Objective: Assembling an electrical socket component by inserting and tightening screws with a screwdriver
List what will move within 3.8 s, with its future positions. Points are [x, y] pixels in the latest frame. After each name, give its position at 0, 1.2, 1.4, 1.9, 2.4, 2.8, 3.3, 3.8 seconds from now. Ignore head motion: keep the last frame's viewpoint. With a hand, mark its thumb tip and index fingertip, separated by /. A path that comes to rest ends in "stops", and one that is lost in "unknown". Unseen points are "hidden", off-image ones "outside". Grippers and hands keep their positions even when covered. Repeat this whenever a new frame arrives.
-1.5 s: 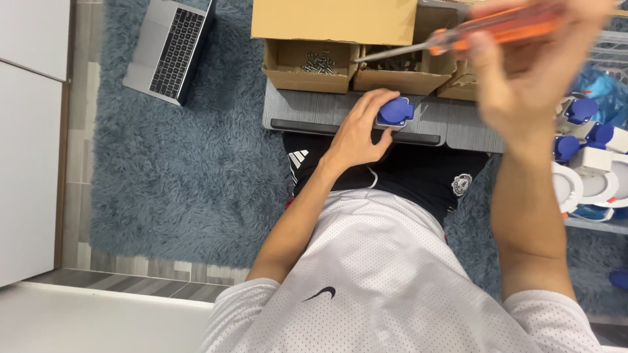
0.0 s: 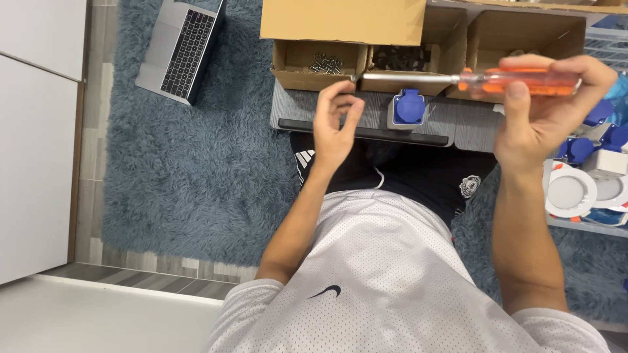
orange-handled screwdriver: [479, 81] [507, 101] [512, 101] [521, 95] [521, 69] [506, 61] [500, 50] [495, 55]
small metal screw: [352, 78] [378, 113] [389, 117] [426, 129] [434, 108] [432, 103] hidden hidden
left hand: [361, 105]/[350, 84] [374, 116]/[378, 113] [386, 123]/[387, 118] [393, 135]/[422, 112] [412, 132]/[416, 102] [417, 132]/[416, 103] [419, 134]/[414, 101] [418, 133]/[410, 90]
right hand: [516, 77]/[557, 72] [549, 97]/[587, 77] [556, 90]/[600, 57] [548, 75]/[598, 32] [550, 47]/[571, 34] [527, 42]/[558, 15] [484, 43]/[535, 33] [506, 53]/[496, 34]

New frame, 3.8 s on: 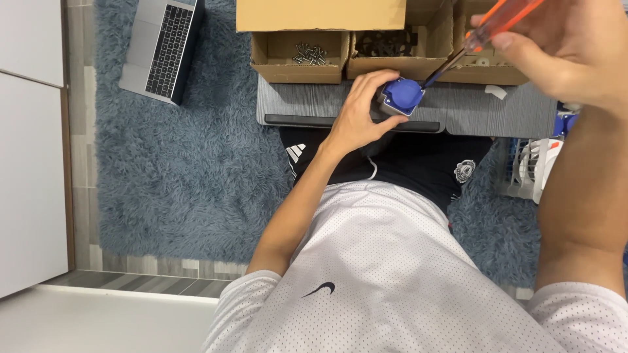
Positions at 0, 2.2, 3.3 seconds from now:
right hand: [491, 32]/[480, 12] [451, 21]/outside [466, 23]/outside

